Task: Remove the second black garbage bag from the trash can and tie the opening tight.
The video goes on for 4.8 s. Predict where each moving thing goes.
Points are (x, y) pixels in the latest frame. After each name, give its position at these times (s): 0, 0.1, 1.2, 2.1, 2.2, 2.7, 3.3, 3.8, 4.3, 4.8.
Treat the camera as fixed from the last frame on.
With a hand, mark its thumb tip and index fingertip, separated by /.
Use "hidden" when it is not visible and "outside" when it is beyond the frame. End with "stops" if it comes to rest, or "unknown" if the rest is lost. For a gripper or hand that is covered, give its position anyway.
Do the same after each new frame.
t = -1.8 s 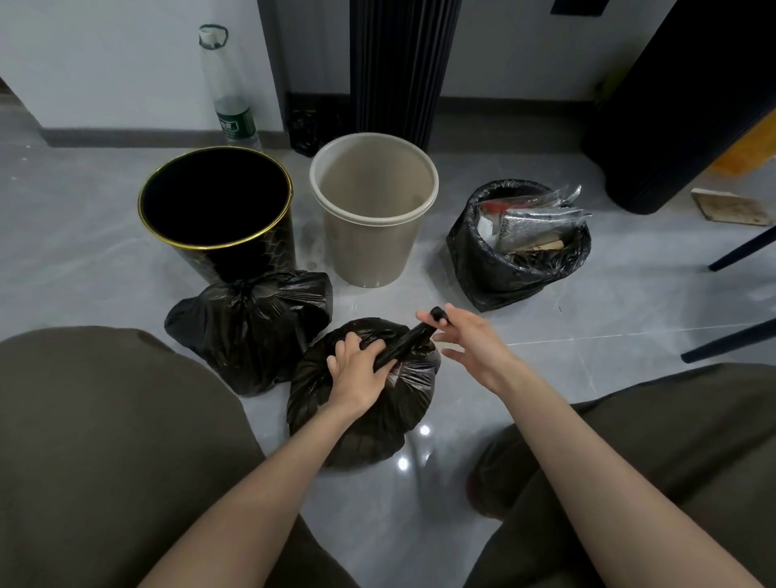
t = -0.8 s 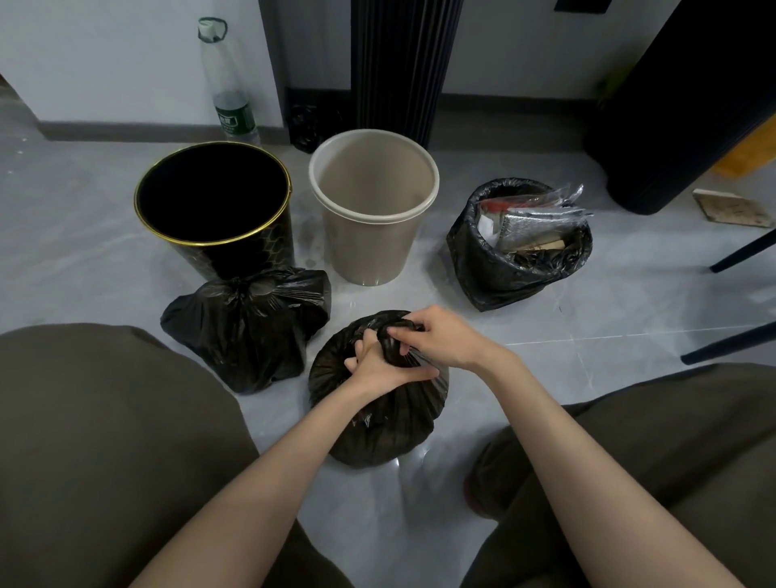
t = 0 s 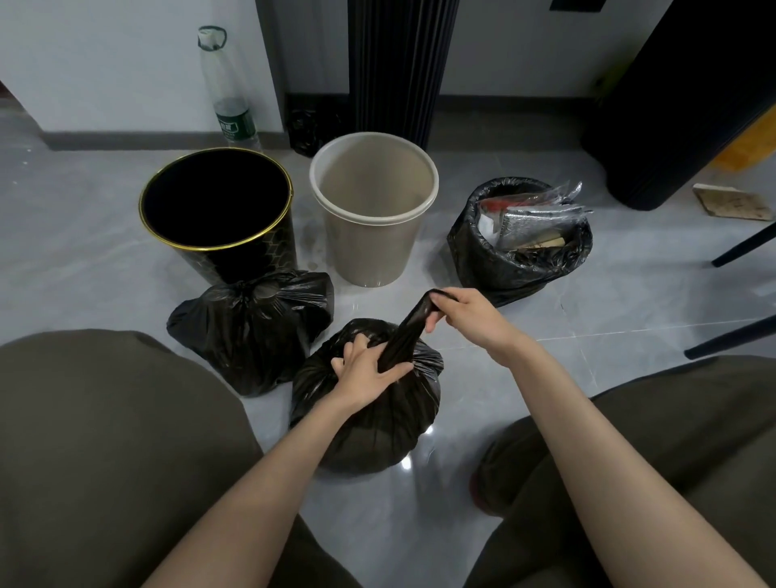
left hand: (412, 360)/(403, 355) (406, 361)/(399, 349) (388, 348)/(390, 352) (385, 351)/(391, 363) (388, 353)/(395, 368) (390, 355)/(397, 370) (390, 354)/(397, 370) (356, 347)/(372, 336) (340, 346)/(346, 336) (364, 356)/(365, 364)
right hand: (433, 294)/(422, 316) (444, 298)/(431, 311) (449, 297)/(430, 296) (401, 323)/(385, 336) (409, 335)/(409, 359) (412, 326)/(408, 339) (414, 323)/(406, 335) (424, 334)/(416, 323) (407, 345)/(406, 332) (381, 354)/(377, 362)

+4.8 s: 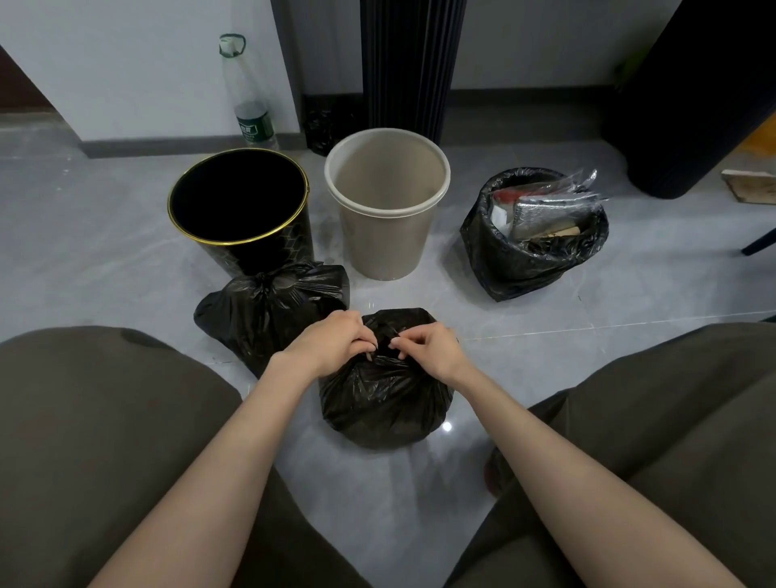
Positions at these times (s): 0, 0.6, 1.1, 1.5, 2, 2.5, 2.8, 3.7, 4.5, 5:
round black garbage bag: (384, 383) (388, 396) (388, 396) (387, 397) (396, 396) (398, 398) (401, 402) (413, 400) stops
left hand: (376, 341)/(378, 349) (387, 342)/(390, 356) (384, 329)/(373, 318) (385, 358)/(384, 357) (390, 380)/(387, 380) (373, 356)/(415, 346) (396, 369)/(397, 357) (399, 345)/(394, 348) (394, 337)/(382, 351) (394, 358)/(383, 364)
right hand: (393, 340)/(391, 348) (383, 363)/(377, 374) (388, 349)/(382, 359) (391, 339)/(391, 351) (394, 362)/(389, 356) (411, 377)/(409, 365) (431, 360)/(422, 363) (417, 353)/(417, 349) (429, 355)/(426, 347) (409, 350)/(408, 351)

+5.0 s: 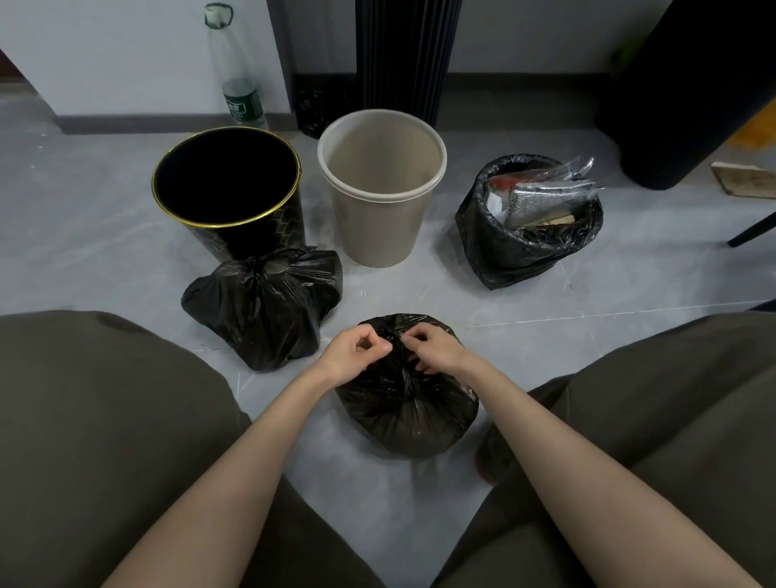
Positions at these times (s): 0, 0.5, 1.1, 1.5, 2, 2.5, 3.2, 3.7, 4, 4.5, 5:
round black garbage bag: (407, 388) (408, 390) (406, 386) (398, 381) (389, 366) (394, 383) (390, 390) (390, 392) (390, 389) (394, 385) (397, 383)
left hand: (389, 345)/(378, 351) (393, 382)/(389, 383) (383, 330)/(376, 344) (351, 336)/(359, 344) (348, 317)/(357, 324) (364, 319)/(363, 330) (398, 350)/(406, 363) (401, 353)/(409, 366) (395, 352)/(401, 350) (398, 352)/(374, 350) (387, 352)/(380, 350)
right hand: (404, 338)/(402, 338) (401, 351)/(402, 340) (405, 340)/(404, 336) (444, 349)/(436, 354) (434, 329)/(429, 335) (439, 327)/(434, 333) (423, 316)/(418, 305) (406, 344)/(402, 345) (407, 341)/(401, 348) (423, 342)/(414, 341) (426, 342)/(422, 341)

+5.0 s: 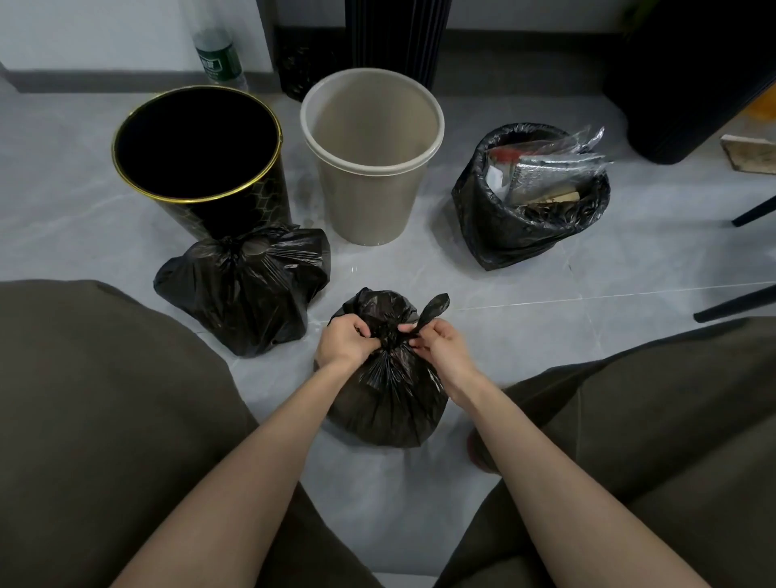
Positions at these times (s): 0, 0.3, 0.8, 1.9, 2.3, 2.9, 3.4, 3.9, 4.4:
left hand: (377, 340)/(369, 339) (394, 319)/(393, 328) (383, 344)/(382, 344) (372, 342)/(365, 357) (377, 326)/(375, 348) (386, 331)/(375, 315) (371, 345)/(367, 341) (392, 340)/(386, 344) (372, 329)/(364, 333)
right hand: (418, 330)/(415, 329) (430, 320)/(419, 321) (420, 337)/(414, 334) (416, 313)/(413, 318) (391, 337)/(387, 346) (388, 337)/(389, 356) (391, 337)/(392, 335) (383, 343)/(391, 338) (392, 335)/(389, 336)

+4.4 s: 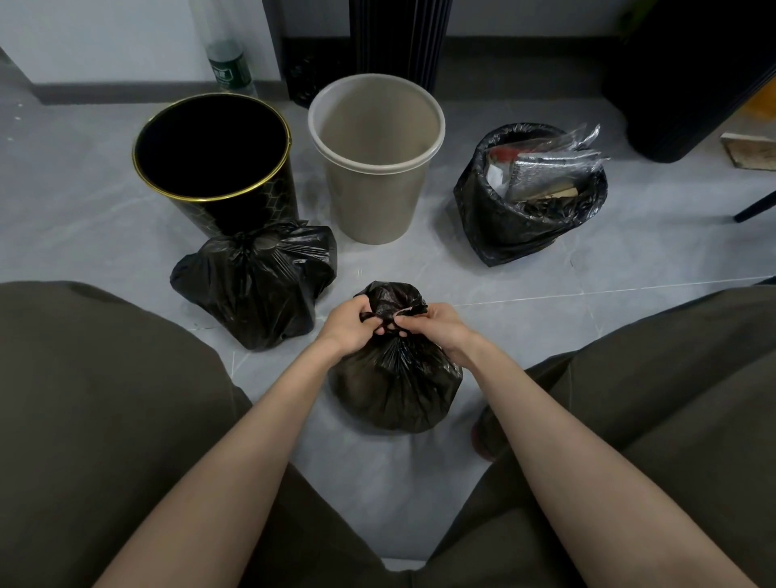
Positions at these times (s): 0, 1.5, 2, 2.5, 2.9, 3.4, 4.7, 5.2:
round black garbage bag: (395, 363) (398, 364) (396, 376) (431, 360) (431, 362) (435, 364) (441, 364) (404, 274)
left hand: (377, 318)/(369, 321) (378, 308)/(431, 291) (385, 319)/(380, 314) (394, 326)/(398, 327) (407, 332)/(409, 329) (410, 347)/(416, 346) (418, 365)/(410, 329) (410, 291)/(374, 256)
right hand: (396, 323)/(393, 323) (437, 342)/(418, 341) (432, 336)/(415, 325) (420, 328)/(415, 319) (421, 328)/(418, 320) (445, 320)/(453, 330) (461, 334)/(450, 311) (425, 249)/(420, 239)

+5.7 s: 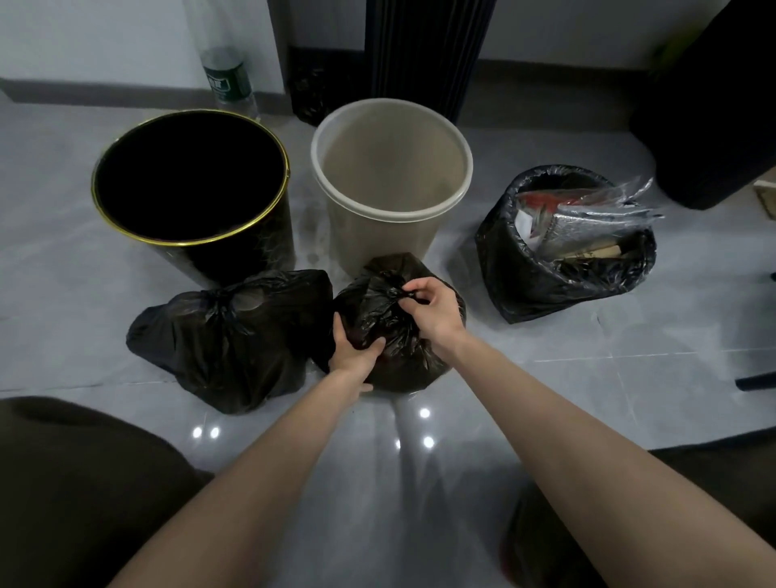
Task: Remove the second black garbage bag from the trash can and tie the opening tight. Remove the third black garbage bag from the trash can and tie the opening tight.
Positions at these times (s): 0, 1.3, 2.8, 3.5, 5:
black garbage bag with plastic wrappers: (565, 242) (565, 242) (540, 352) (536, 369) (521, 381)
left hand: (385, 337)/(337, 311) (429, 273)/(406, 244) (447, 407)/(419, 389) (420, 396)/(422, 400) (415, 364)/(424, 366)
right hand: (400, 300)/(403, 288) (525, 296)/(522, 266) (519, 412)/(517, 394) (483, 437)/(492, 424) (645, 456)/(633, 428)

